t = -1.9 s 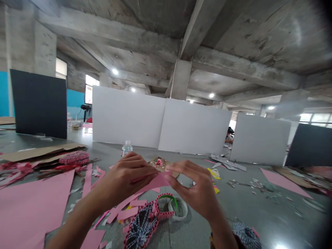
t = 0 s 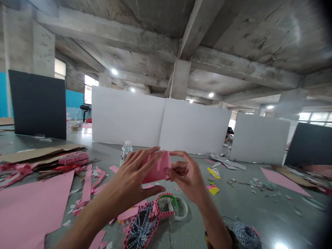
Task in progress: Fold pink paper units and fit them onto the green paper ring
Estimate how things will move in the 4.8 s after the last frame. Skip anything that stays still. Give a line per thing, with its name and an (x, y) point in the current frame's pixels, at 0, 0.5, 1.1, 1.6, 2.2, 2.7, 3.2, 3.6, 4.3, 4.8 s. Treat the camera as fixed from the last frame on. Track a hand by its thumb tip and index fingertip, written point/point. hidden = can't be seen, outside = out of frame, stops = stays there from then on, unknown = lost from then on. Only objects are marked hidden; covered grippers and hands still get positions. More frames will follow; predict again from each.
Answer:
pink paper piece: (157, 167) (156, 170) (156, 175) (156, 175) (155, 175) (155, 175) (155, 175) (152, 170) (160, 164) (154, 163)
left hand: (160, 180)/(164, 152) (158, 183)/(161, 153) (156, 190)/(163, 155) (155, 187)/(161, 156) (154, 186)/(161, 156) (153, 184)/(162, 157) (154, 189)/(160, 155) (145, 167)/(151, 151) (146, 157)/(139, 138) (146, 158)/(145, 141)
right hand: (165, 169)/(168, 157) (165, 174)/(169, 157) (163, 179)/(166, 159) (167, 184)/(167, 162) (170, 182)/(168, 164) (169, 182)/(170, 166) (172, 176)/(179, 165) (172, 169)/(174, 168) (176, 160)/(173, 161) (168, 171)/(167, 162)

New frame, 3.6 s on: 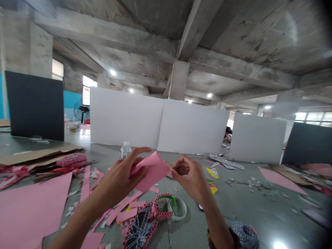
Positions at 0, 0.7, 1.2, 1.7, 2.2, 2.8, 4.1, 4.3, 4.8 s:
pink paper piece: (151, 171) (159, 165) (153, 163) (162, 158) (161, 159) (164, 170) (161, 177) (163, 176) (156, 166)
left hand: (144, 168)/(150, 151) (145, 157)/(139, 139) (145, 158)/(144, 142) (155, 169)/(156, 161) (152, 166)/(152, 159) (151, 172)/(157, 171) (156, 174)/(159, 172) (158, 178)/(162, 177) (148, 164)/(153, 159)
right hand: (171, 170)/(174, 168) (175, 160)/(172, 161) (168, 171)/(166, 162) (168, 174)/(168, 160) (168, 173)/(169, 161) (168, 174)/(170, 172) (168, 172)/(162, 171) (171, 170)/(165, 172) (168, 169)/(163, 168)

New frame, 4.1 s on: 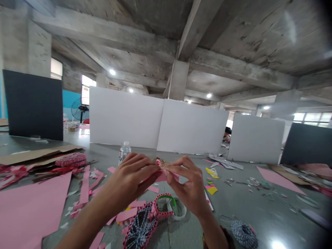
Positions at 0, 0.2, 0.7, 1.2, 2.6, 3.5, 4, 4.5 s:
pink paper piece: (161, 177) (163, 176) (156, 166) (158, 168) (160, 187) (156, 191) (158, 176) (146, 167)
left hand: (156, 174)/(159, 172) (159, 178)/(162, 177) (148, 164)/(153, 159) (154, 179)/(159, 148) (153, 170)/(155, 152) (153, 166)/(154, 168) (151, 166)/(133, 172) (146, 161)/(136, 168)
right hand: (168, 171)/(162, 171) (171, 170)/(165, 171) (168, 169)/(163, 168) (165, 170)/(166, 165) (166, 167)/(163, 173) (163, 175)/(163, 172) (176, 155)/(186, 171) (182, 154)/(185, 167)

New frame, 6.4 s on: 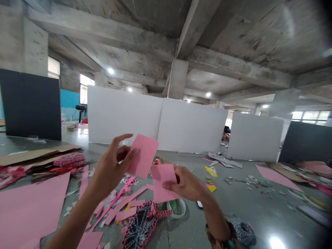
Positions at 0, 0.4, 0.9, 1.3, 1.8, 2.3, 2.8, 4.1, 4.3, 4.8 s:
pink paper piece: (142, 156) (150, 156) (151, 173) (153, 165) (153, 160) (155, 161) (151, 175) (147, 179) stops
pink paper half sheet: (164, 203) (161, 219) hidden hidden hidden hidden hidden hidden hidden hidden
left hand: (136, 150)/(134, 140) (141, 159)/(145, 157) (142, 175)/(151, 174) (148, 165)/(151, 161) (150, 167)/(150, 155) (150, 167)/(148, 158) (160, 185)/(163, 157) (158, 173)/(157, 180) (158, 174)/(155, 179) (159, 172)/(156, 177)

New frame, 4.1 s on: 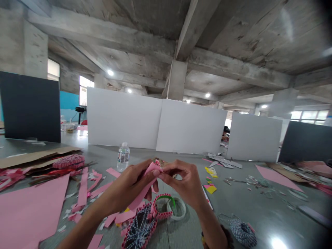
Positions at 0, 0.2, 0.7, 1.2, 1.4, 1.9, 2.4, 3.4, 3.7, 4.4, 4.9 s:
pink paper piece: (147, 181) (146, 181) (146, 181) (146, 181) (146, 181) (146, 181) (149, 178) (154, 176) stops
left hand: (157, 175)/(157, 182) (157, 175)/(155, 181) (158, 174)/(155, 179) (158, 176)/(156, 179) (158, 176)/(155, 179) (158, 176)/(156, 178) (153, 162)/(153, 166) (151, 167)/(152, 169) (153, 171)/(154, 172) (156, 175)/(158, 175) (153, 172)/(154, 175)
right hand: (159, 176)/(159, 173) (158, 176)/(158, 173) (159, 174)/(156, 175) (162, 172)/(157, 177) (162, 172)/(156, 176) (162, 171)/(156, 177) (166, 168)/(164, 173) (169, 167)/(166, 159) (164, 172)/(161, 167) (162, 174)/(159, 174) (160, 173)/(159, 176)

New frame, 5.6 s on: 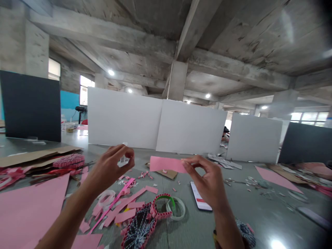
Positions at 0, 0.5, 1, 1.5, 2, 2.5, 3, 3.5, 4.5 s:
pink paper piece: (168, 165) (159, 171) (165, 171) (164, 170) (163, 169) (163, 177) (157, 173) (158, 173) (160, 176)
left hand: (134, 157)/(135, 159) (156, 171)/(161, 170) (152, 169)/(152, 171) (145, 166)/(145, 168) (142, 163)/(143, 163) (159, 175)/(159, 176) (152, 172)/(154, 173) (155, 172)/(159, 172) (142, 171)/(144, 174)
right hand: (181, 163)/(179, 166) (167, 172)/(163, 172) (166, 170)/(163, 172) (167, 170)/(163, 172) (168, 168)/(165, 170) (166, 173)/(163, 174) (180, 163)/(177, 165) (165, 175)/(160, 174) (168, 177)/(156, 173)

